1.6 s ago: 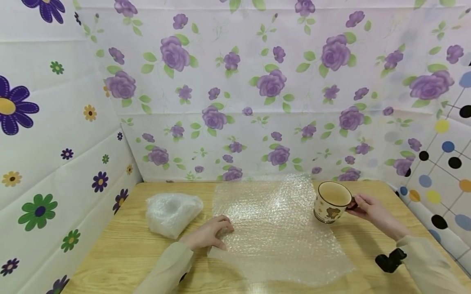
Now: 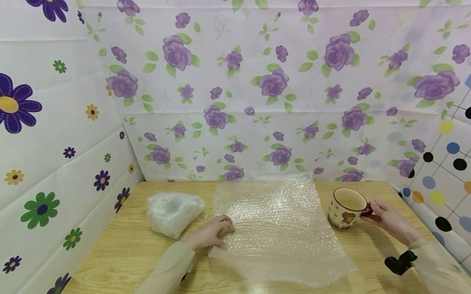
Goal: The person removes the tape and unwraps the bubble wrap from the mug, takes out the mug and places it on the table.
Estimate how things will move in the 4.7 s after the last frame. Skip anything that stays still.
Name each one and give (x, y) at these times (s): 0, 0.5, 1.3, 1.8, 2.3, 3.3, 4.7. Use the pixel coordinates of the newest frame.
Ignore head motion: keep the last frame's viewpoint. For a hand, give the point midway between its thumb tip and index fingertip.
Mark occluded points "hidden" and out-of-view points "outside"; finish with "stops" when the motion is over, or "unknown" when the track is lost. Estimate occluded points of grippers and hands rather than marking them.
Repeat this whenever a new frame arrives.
left hand: (230, 238) (229, 238) (229, 237) (230, 237) (227, 230) (217, 208) (189, 192)
right hand: (359, 204) (357, 203) (357, 205) (361, 200) (364, 188) (311, 177) (234, 193)

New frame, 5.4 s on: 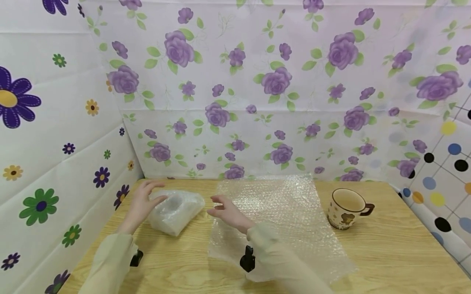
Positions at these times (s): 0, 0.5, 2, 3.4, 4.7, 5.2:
left hand: (165, 190) (155, 187) (158, 196) (159, 201) (157, 203) (161, 198)
right hand: (208, 202) (204, 201) (195, 205) (198, 203) (196, 198) (201, 192)

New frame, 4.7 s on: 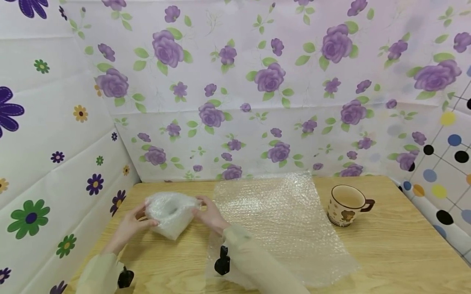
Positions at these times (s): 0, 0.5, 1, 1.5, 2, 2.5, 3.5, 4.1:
mug bundled in bubble wrap: (171, 213) (176, 208) (182, 206) (192, 203) (202, 202) (210, 200) (227, 201) (241, 202)
left hand: (153, 207) (157, 202) (163, 198) (174, 196) (184, 194) (192, 193) (212, 194) (226, 196)
right hand: (193, 201) (197, 195) (201, 193) (211, 190) (220, 188) (228, 187) (245, 186) (257, 187)

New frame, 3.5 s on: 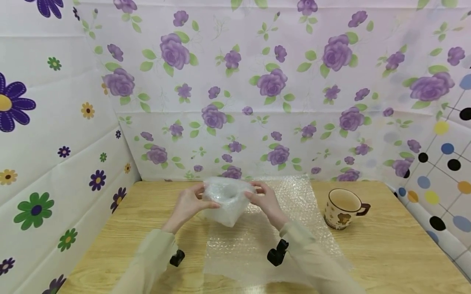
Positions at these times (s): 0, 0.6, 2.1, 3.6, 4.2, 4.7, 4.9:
mug bundled in bubble wrap: (227, 200) (240, 202) (261, 206) (265, 211) stops
left hand: (213, 193) (227, 195) (244, 202) (248, 202) (246, 202) stops
right hand: (245, 187) (257, 188) (276, 192) (282, 199) (287, 194) (277, 190) (275, 194)

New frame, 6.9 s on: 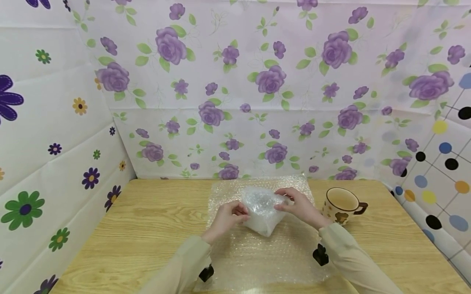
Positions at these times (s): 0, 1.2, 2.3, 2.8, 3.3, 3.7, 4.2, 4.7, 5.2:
left hand: (245, 214) (245, 216) (245, 216) (242, 217) (241, 217) (236, 209) (239, 200) (241, 199) (243, 199)

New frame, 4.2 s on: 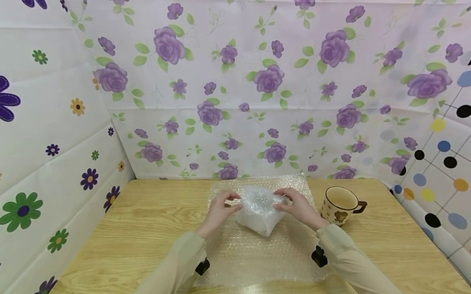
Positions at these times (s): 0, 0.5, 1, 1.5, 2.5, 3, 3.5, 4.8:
right hand: (270, 199) (270, 198) (270, 198) (270, 199) (272, 192) (276, 189) (283, 185) (291, 190)

